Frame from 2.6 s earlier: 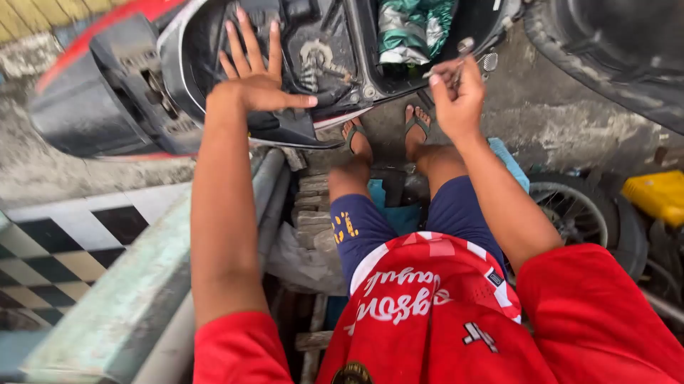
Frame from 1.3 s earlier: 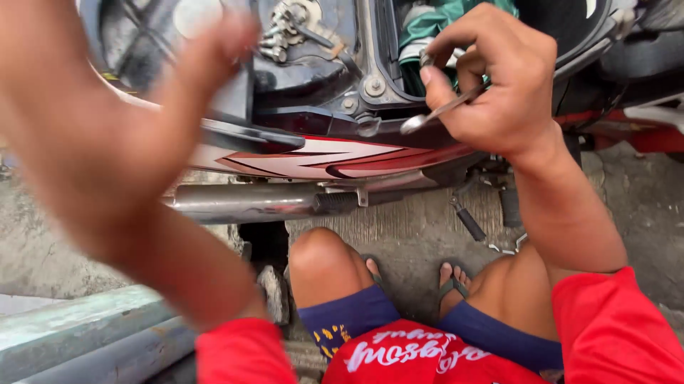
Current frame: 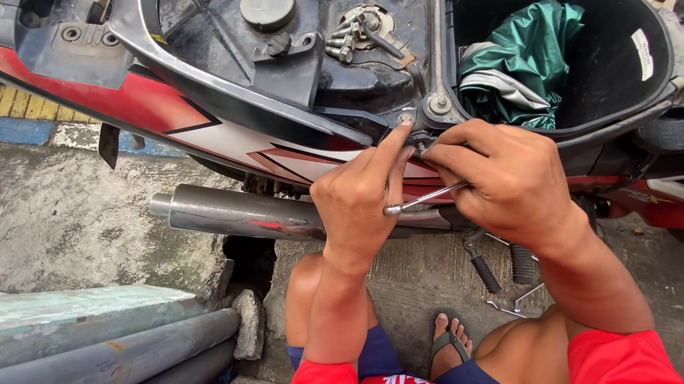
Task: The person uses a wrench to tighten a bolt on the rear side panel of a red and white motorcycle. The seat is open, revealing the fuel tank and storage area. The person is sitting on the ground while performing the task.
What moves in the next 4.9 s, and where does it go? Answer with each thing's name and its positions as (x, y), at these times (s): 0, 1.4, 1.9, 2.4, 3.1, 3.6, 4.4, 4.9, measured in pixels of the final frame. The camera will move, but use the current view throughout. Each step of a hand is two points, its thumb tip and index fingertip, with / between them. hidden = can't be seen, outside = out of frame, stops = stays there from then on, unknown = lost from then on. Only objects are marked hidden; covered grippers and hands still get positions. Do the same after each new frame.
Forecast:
silver combination wrench: (449, 190) (517, 192) (446, 203) (440, 202) (437, 195) (442, 198) (474, 190) (490, 164)
left hand: (405, 143)/(407, 124) (412, 155)/(416, 153) (402, 152)/(401, 165) (405, 158)/(403, 163) (404, 164)/(401, 165) (403, 166)/(402, 165) (401, 174)/(401, 168) (421, 186)/(421, 172)
right hand: (462, 154)/(431, 154) (484, 144)/(486, 138) (433, 164)/(421, 153) (431, 162)/(422, 151) (416, 160)/(430, 159) (417, 168)/(428, 158) (435, 168)/(469, 149) (488, 171)/(477, 153)

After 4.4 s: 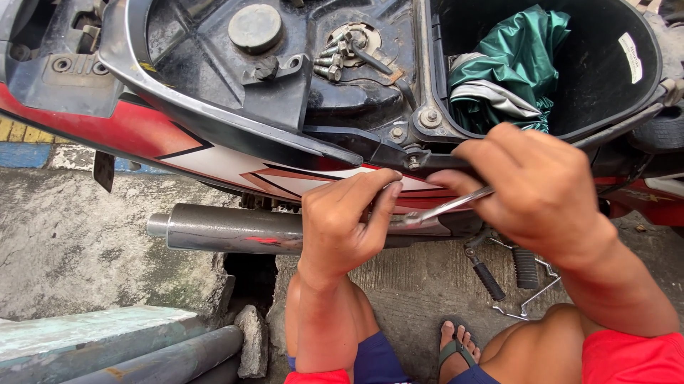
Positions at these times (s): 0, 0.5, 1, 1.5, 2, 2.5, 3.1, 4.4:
silver combination wrench: (470, 197) (485, 170) (484, 154) (486, 169) (454, 201) (493, 179) (491, 148) (494, 159)
left hand: (395, 185)/(395, 179) (416, 196)/(415, 182) (407, 177)/(405, 168) (408, 174)/(410, 170) (407, 174)/(410, 171) (410, 182)/(407, 185) (407, 173)/(405, 173) (408, 178)/(404, 176)
right hand: (430, 177)/(463, 156) (483, 178)/(471, 160) (475, 146)/(471, 145) (484, 163)/(482, 164) (445, 199)/(451, 194) (485, 175)/(473, 170) (478, 135)/(465, 147) (531, 156)/(474, 164)

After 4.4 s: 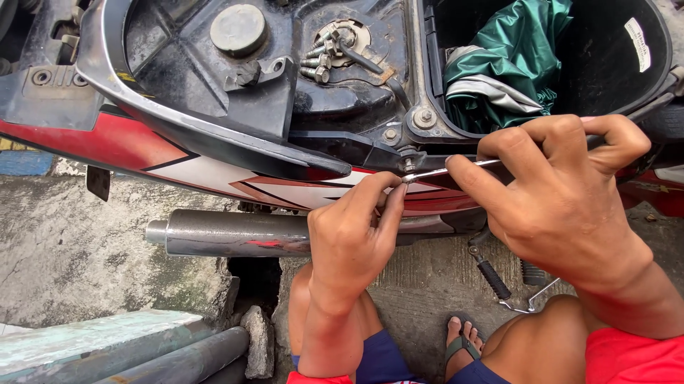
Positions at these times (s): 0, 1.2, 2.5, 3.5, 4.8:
silver combination wrench: (488, 163) (434, 204) (491, 161) (442, 206) (492, 155)
left hand: (400, 186)/(396, 184) (402, 171)/(400, 171) (405, 179)/(399, 180) (411, 176)/(401, 177) (408, 172)/(400, 174)
right hand: (527, 160)/(467, 169) (420, 201)/(423, 186) (467, 158)/(450, 163) (416, 194)/(435, 198) (486, 151)/(456, 160)

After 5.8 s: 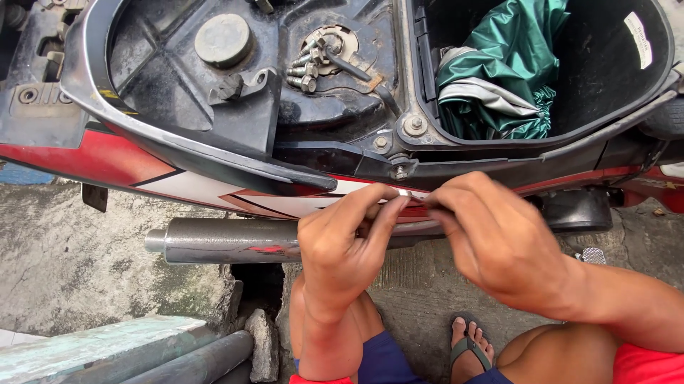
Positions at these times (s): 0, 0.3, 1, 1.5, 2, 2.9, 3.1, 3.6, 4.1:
silver combination wrench: (455, 206) (478, 189) (474, 171) (444, 202) (481, 167) (484, 169) (483, 162) (460, 201) (485, 163)
left hand: (401, 196)/(392, 196) (404, 193)/(397, 192) (396, 179)/(382, 187) (398, 186)/(386, 190) (400, 183)/(392, 184) (389, 190)/(385, 190) (388, 191)/(385, 193) (394, 190)/(388, 191) (398, 194)/(395, 193)
right hand: (440, 210)/(433, 195) (456, 188)/(447, 185) (448, 176)/(440, 173) (436, 209)/(425, 190) (457, 166)/(440, 174) (488, 169)/(444, 180) (474, 157)/(444, 175) (452, 200)/(442, 190) (488, 154)/(451, 174)

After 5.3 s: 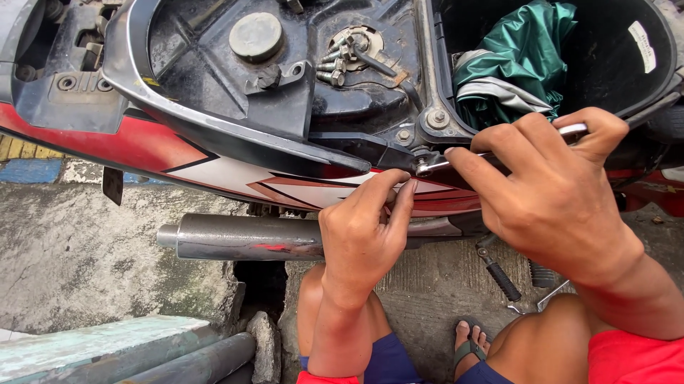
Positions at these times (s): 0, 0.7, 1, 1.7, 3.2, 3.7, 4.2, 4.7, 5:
silver combination wrench: (500, 150) (470, 199) (503, 165) (500, 153) (489, 155) (484, 211) (501, 161) (477, 184) (482, 199)
left hand: (409, 181)/(405, 183) (414, 185)/(409, 185) (409, 187)/(409, 187) (403, 187)/(401, 187) (385, 183)/(388, 175) (385, 180)/(388, 171) (390, 176)/(390, 169) (388, 175)/(390, 169) (386, 182)/(390, 170)
right hand: (489, 140)/(462, 160) (463, 202)/(462, 192) (510, 157)/(478, 170) (498, 145)/(477, 162) (484, 142)/(493, 167) (466, 206)/(481, 208) (482, 158)/(491, 169) (462, 181)/(479, 181) (464, 203)/(482, 197)

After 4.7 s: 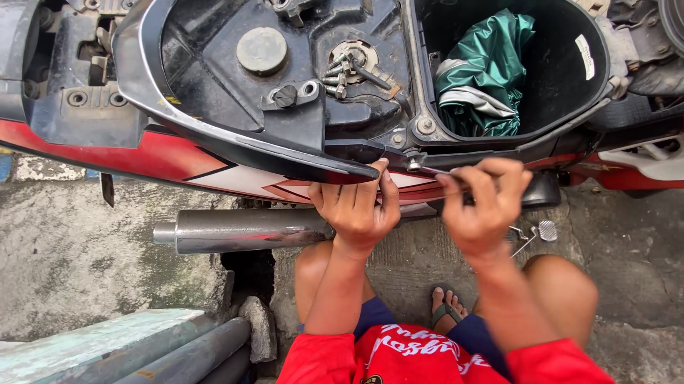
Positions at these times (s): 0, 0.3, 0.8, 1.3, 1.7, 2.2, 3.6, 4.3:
silver combination wrench: (454, 175) (458, 187) (466, 159) (466, 150) (466, 166) (475, 166) (489, 165) (470, 149)
right hand: (442, 173)/(456, 173) (444, 191)/(458, 185) (464, 160)/(462, 163) (468, 148)/(463, 158) (448, 165)/(459, 165) (453, 168)/(469, 166) (496, 160)/(483, 152) (469, 140)/(461, 158)

